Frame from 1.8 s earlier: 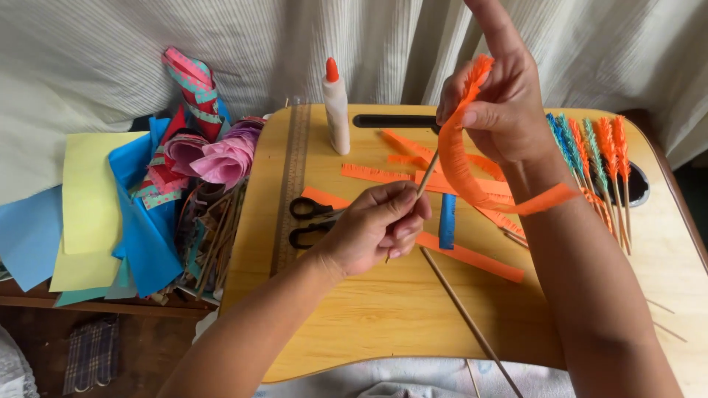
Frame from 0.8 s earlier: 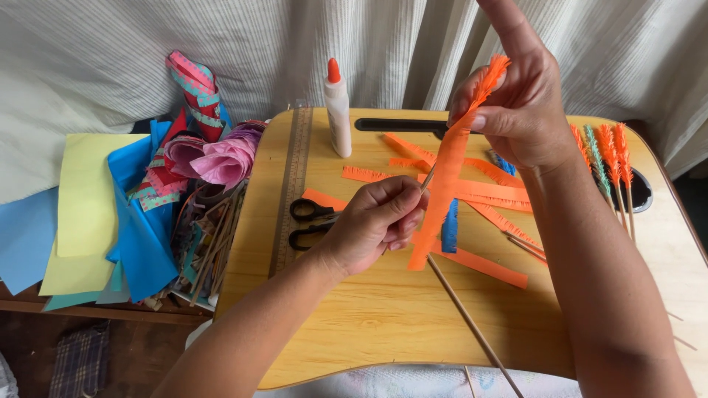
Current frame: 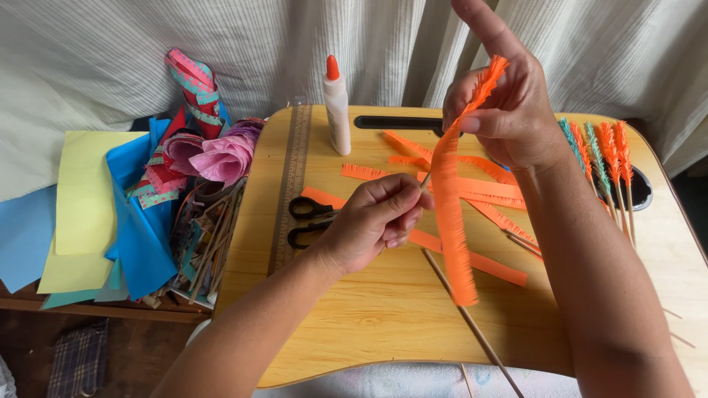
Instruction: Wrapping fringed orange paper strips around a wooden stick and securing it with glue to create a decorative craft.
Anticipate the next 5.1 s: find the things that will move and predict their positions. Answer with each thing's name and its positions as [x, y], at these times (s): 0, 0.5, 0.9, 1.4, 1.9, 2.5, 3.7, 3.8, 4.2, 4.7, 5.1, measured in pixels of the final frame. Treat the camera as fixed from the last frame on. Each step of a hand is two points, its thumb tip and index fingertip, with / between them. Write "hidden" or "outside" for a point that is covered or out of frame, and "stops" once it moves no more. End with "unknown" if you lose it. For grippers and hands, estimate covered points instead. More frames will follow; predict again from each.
wooden stick: [427, 179] [440, 142] [435, 157] [438, 142] [437, 138] [430, 142] [427, 139] [427, 140] [416, 163] [426, 141] [428, 144]
fringed orange paper strip: [445, 171] [420, 160] [452, 150] [418, 163] [428, 159] [408, 153] [409, 153] [410, 153] [429, 149] [419, 150] [410, 150]
left hand: [416, 189]/[427, 209] [412, 187]/[416, 193] [416, 186]/[428, 198] [411, 186]/[421, 189] [410, 180]/[410, 194] [405, 185]/[414, 179] [401, 187]/[403, 178] [401, 185]/[403, 177] [405, 177]/[411, 174] [405, 179]/[411, 175] [406, 189]/[409, 179]
right hand: [459, 126]/[464, 2] [451, 122]/outside [456, 122]/[453, 3] [447, 125]/outside [447, 125]/[457, 2] [438, 118]/[465, 4] [437, 117]/[461, 5] [437, 117]/[462, 4] [444, 114]/[460, 7] stops

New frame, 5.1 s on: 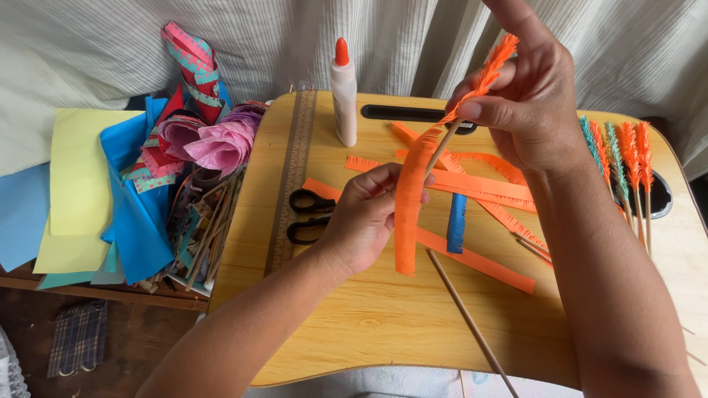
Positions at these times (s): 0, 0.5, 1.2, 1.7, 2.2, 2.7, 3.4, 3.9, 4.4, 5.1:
wooden stick: [441, 145] [441, 142] [442, 133] [429, 133] [431, 133] [437, 130] [431, 127] [431, 129] [430, 129] [448, 127]
fringed orange paper strip: [421, 150] [422, 147] [423, 145] [404, 135] [408, 133] [418, 132] [400, 128] [393, 126] [401, 127] [425, 130]
left hand: [414, 191]/[418, 180] [412, 184]/[422, 183] [409, 174]/[411, 190] [404, 177]/[410, 177] [402, 179]/[410, 178] [404, 183]/[414, 180] [408, 175]/[403, 183] [410, 172]/[411, 173] [410, 175]/[410, 173] [414, 176]/[428, 197]
right hand: [459, 109]/outside [454, 110]/outside [451, 106]/outside [439, 99]/outside [444, 97]/outside [452, 92]/outside [448, 82]/outside [445, 89]/outside [442, 94]/outside [466, 87]/[509, 15]

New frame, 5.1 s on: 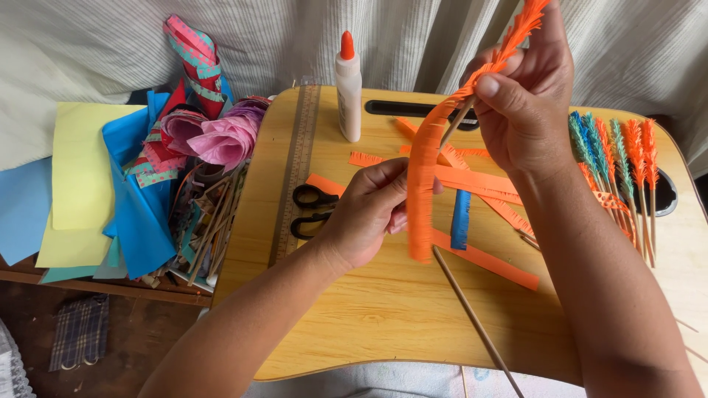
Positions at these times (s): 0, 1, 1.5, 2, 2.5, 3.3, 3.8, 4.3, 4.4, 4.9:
wooden stick: [457, 121] [448, 117] [452, 117] [452, 119] [458, 120] [448, 121] [442, 118] [444, 122] [444, 121] [454, 121]
fringed orange paper strip: [433, 124] [412, 117] [407, 112] [430, 126] [440, 129] [421, 128] [402, 111] [409, 102] [413, 103] [422, 106]
left hand: [421, 170]/[435, 191] [418, 169]/[419, 181] [420, 169]/[433, 193] [415, 186]/[423, 181] [418, 179]/[424, 180] [421, 175]/[412, 183] [419, 172]/[417, 181] [420, 174]/[416, 179] [419, 175]/[413, 179] [415, 166]/[428, 182]
right hand: [475, 80]/[520, 7] [466, 75]/outside [471, 82]/outside [464, 88]/outside [468, 96]/outside [461, 85]/outside [461, 85]/outside [451, 91]/outside [450, 90]/outside [472, 85]/outside

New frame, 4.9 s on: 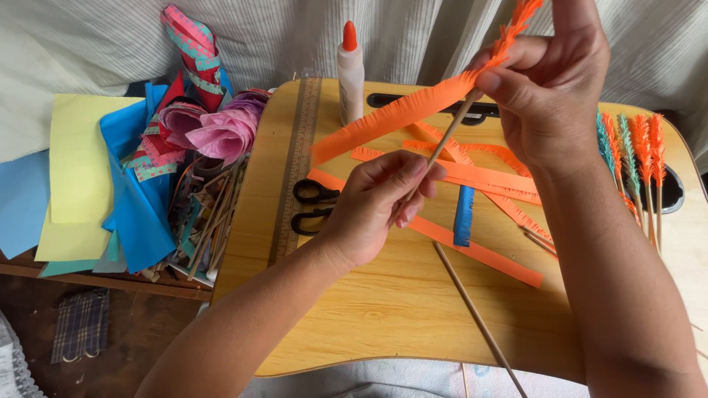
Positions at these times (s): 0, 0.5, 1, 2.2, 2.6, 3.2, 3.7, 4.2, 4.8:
wooden stick: [459, 116] [457, 116] [457, 113] [448, 114] [444, 114] [444, 114] [452, 116] [448, 116] [441, 112]
fringed orange paper strip: [426, 101] [434, 94] [435, 90] [429, 92] [426, 92] [426, 95] [429, 101] [423, 101] [427, 85]
left hand: [418, 162]/[431, 179] [422, 165]/[427, 178] [420, 166]/[426, 174] [421, 168]/[420, 172] [421, 168]/[419, 171] [420, 166]/[418, 167] [424, 168]/[436, 173] [424, 167]/[429, 173] [420, 163]/[425, 167]
right hand: [478, 78]/outside [468, 81]/outside [467, 83]/outside [461, 80]/outside [457, 83]/outside [457, 82]/outside [464, 81]/outside [461, 80]/outside [451, 77]/outside

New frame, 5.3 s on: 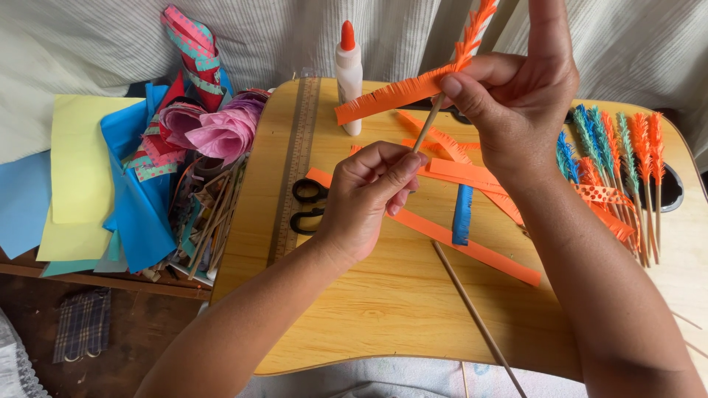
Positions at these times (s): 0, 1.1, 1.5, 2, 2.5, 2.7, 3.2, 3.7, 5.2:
wooden stick: [435, 109] [439, 114] [432, 115] [433, 116] [434, 113] [434, 112] [430, 110] [449, 113] [435, 123]
fringed orange paper strip: [416, 87] [412, 96] [406, 96] [404, 95] [403, 93] [408, 84] [418, 84] [425, 99] [423, 104]
left hand: [414, 160]/[419, 164] [417, 162]/[423, 167] [415, 161]/[418, 160] [413, 160]/[418, 159] [413, 161]/[419, 157] [412, 160]/[417, 156] [411, 159]/[413, 156] [432, 174]/[455, 173] [426, 174]/[430, 169]
right hand: [442, 77]/outside [435, 83]/outside [434, 80]/outside [436, 79]/outside [434, 83]/outside [435, 79]/outside [432, 81]/outside [454, 85]/outside [433, 93]/outside

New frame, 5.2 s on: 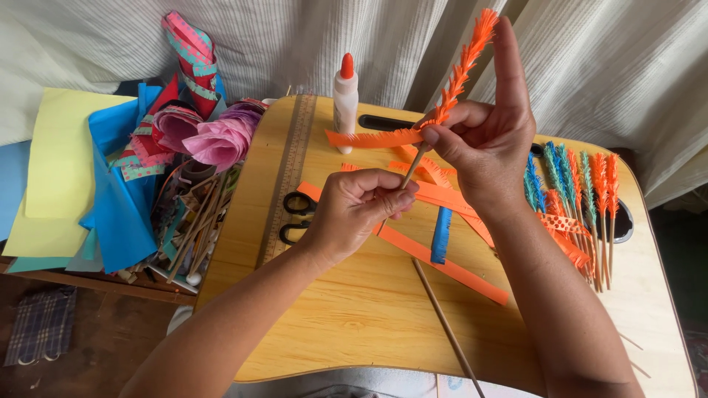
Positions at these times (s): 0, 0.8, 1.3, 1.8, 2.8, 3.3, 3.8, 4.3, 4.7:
fringed orange paper strip: [412, 135] [421, 125] [420, 123] [412, 127] [409, 133] stops
right hand: [421, 126]/[511, 32] [440, 119]/[508, 33] [433, 116]/[516, 29] [429, 116]/[527, 30] [421, 123]/[532, 31] [420, 126]/[532, 30] [420, 124]/[528, 32] [422, 123]/[526, 34] [420, 124]/[530, 38]

